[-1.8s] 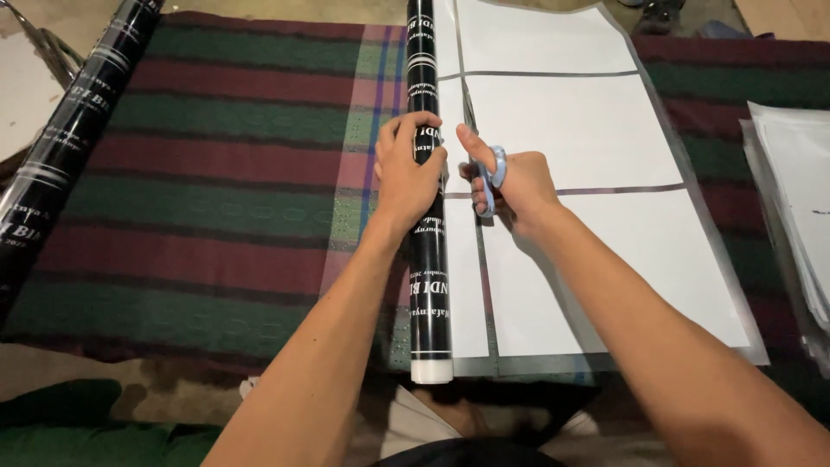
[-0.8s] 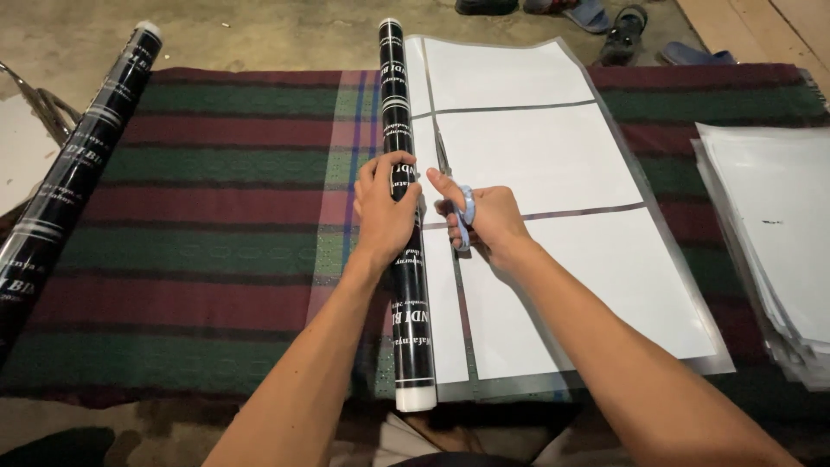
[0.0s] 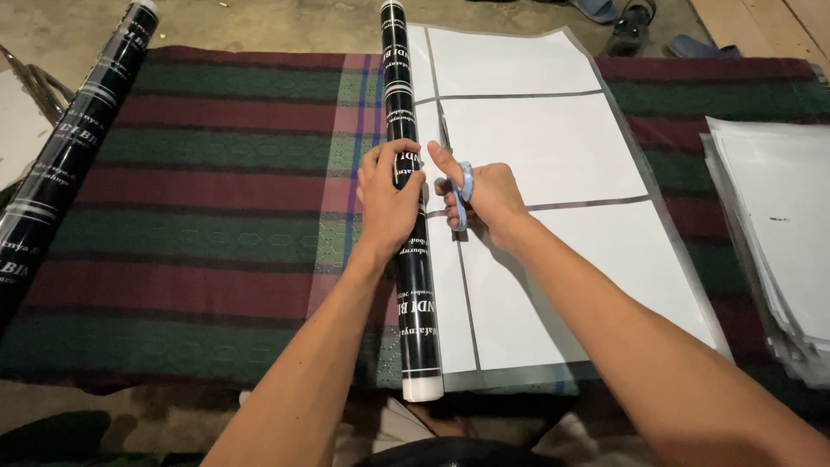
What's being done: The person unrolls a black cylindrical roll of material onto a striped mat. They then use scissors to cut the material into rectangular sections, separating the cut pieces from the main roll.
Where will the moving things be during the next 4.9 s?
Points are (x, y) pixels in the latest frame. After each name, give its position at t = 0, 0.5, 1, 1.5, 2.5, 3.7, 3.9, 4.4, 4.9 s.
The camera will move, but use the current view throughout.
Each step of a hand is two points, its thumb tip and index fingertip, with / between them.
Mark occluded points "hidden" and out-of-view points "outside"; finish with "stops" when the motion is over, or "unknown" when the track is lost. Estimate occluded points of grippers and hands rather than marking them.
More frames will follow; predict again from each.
black roll of laminated sheets with white lettering: (405, 166) (404, 167) (409, 187) (405, 186) (405, 189) (410, 188) (409, 188) (409, 189) (412, 219)
scissors with light blue handles: (453, 166) (451, 167) (454, 188) (450, 177) (448, 161) (442, 132) (441, 130) (442, 131) (452, 171)
left hand: (421, 176)/(419, 150) (421, 179)/(418, 151) (424, 203)/(423, 171) (420, 183)/(418, 159) (420, 185)/(419, 159) (426, 183)/(427, 152) (426, 184)/(427, 154) (430, 199)/(428, 155) (436, 234)/(434, 185)
right hand: (424, 146)/(435, 194) (423, 148)/(436, 194) (428, 177)/(437, 222) (425, 164)/(434, 206) (423, 149)/(437, 190) (415, 115)/(432, 168) (415, 113)/(433, 165) (419, 110)/(431, 162) (427, 169)/(439, 208)

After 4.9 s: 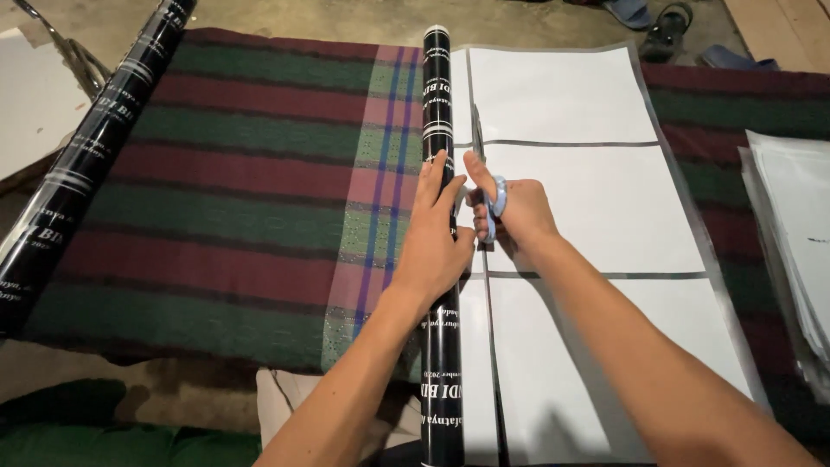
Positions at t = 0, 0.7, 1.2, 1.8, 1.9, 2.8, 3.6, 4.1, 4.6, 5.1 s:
black roll of laminated sheets with white lettering: (440, 214) (435, 212) (436, 211) (434, 212) (434, 212) (434, 209) (436, 201) stops
scissors with light blue handles: (484, 169) (477, 144) (477, 140) (476, 129) (476, 129) (472, 107) (475, 98) (474, 97) (475, 96) (471, 79)
left hand: (463, 231)/(464, 181) (445, 173)/(453, 148) (444, 171)/(452, 146) (445, 173)/(451, 149) (444, 173)/(452, 149) (443, 173)/(452, 146) stops
right hand: (458, 165)/(467, 205) (452, 123)/(460, 176) (452, 123)/(461, 173) (449, 111)/(464, 160) (448, 112)/(463, 160) (448, 86)/(466, 131) (450, 80)/(458, 132) (448, 78)/(456, 130) (448, 79)/(458, 128) (446, 56)/(463, 109)

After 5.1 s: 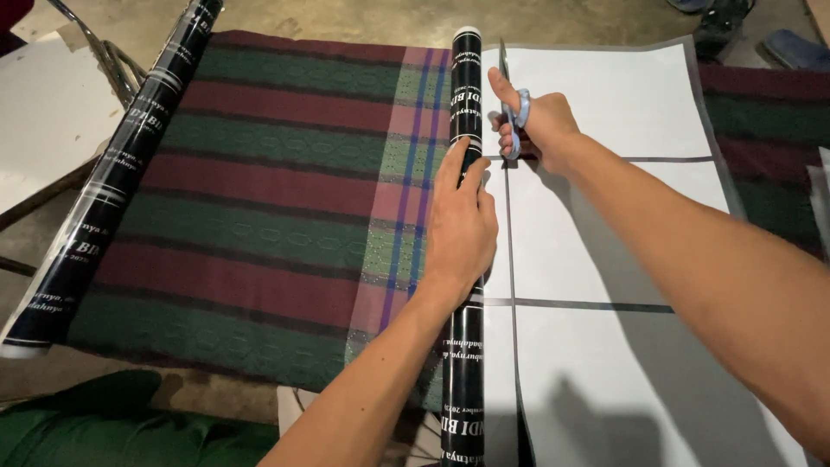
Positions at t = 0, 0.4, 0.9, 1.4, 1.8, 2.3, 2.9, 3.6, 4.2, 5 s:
black roll of laminated sheets with white lettering: (464, 224) (464, 227) (466, 226) (477, 203) stops
scissors with light blue handles: (510, 93) (511, 90) (581, 101) (740, 174) (755, 198) (770, 217) outside outside outside outside
white three-panel laminated sheet: (620, 227) (620, 227) (620, 227) (613, 230) (625, 231) (649, 233) outside outside outside outside
left hand: (475, 191)/(488, 162) (475, 192)/(488, 165) (501, 194)/(502, 184) (548, 243)/(547, 189) (564, 240)/(550, 188) (549, 204)/(543, 201) (795, 187)/(782, 187) outside outside (810, 202)/(776, 188)
right hand: (483, 69)/(499, 124) (483, 75)/(506, 115) (552, 143)/(585, 152) (710, 232)/(773, 204) (739, 261)/(779, 236) (761, 290)/(796, 260) outside outside outside outside

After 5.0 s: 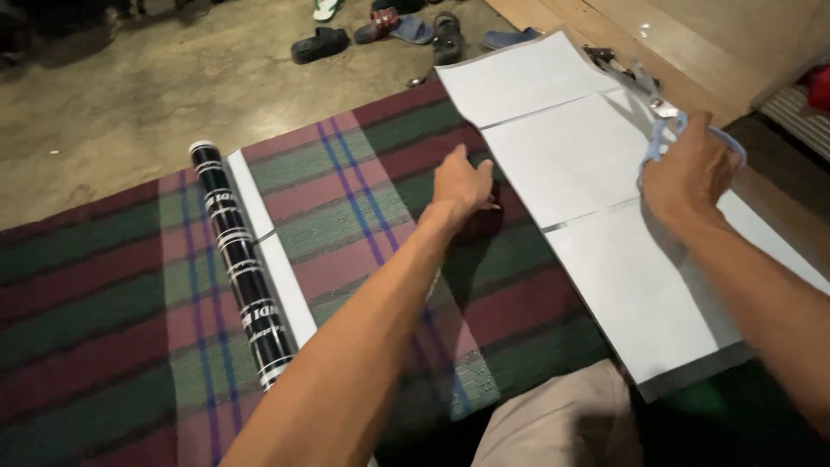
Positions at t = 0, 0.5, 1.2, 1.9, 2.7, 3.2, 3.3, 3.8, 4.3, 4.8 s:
black roll of laminated sheets with white lettering: (245, 275) (243, 305) (302, 251) (209, 275) (178, 282) (149, 303) (151, 297) (205, 199) (196, 200) (187, 181)
scissors with light blue handles: (661, 109) (346, 249) (336, 226) (347, 209) (367, 184) (387, 192) (388, 191) (417, 163) (412, 158) (327, 232)
left hand: (486, 160)/(472, 158) (279, 303)/(212, 271) (316, 238)/(272, 204) (237, 287)/(171, 266) (183, 281)/(141, 275) (211, 385)/(153, 356) (210, 370)/(154, 344) (253, 255)/(202, 231) (264, 285)/(214, 250) (263, 253)/(224, 223)
right hand: (668, 166)/(681, 140) (336, 310)/(372, 270) (344, 285)/(360, 255) (341, 267)/(364, 240) (364, 239)/(383, 210) (381, 248)/(408, 219) (385, 246)/(409, 217) (420, 212)/(442, 185) (416, 211)/(442, 179) (328, 287)/(337, 260)

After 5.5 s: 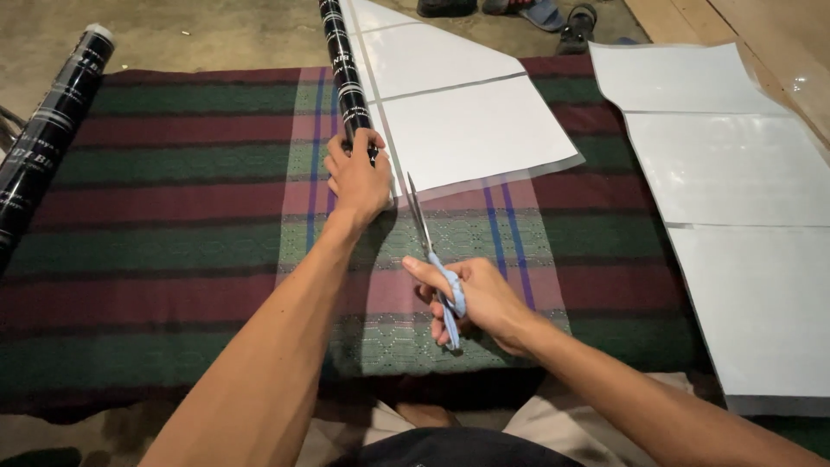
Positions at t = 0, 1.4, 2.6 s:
scissors with light blue handles: (427, 246) (419, 250) (410, 231)
left hand: (380, 157)/(376, 150) (377, 154)/(379, 154) (376, 156)/(367, 126)
right hand: (404, 262)/(421, 299) (397, 264)/(413, 299) (384, 247)/(405, 280)

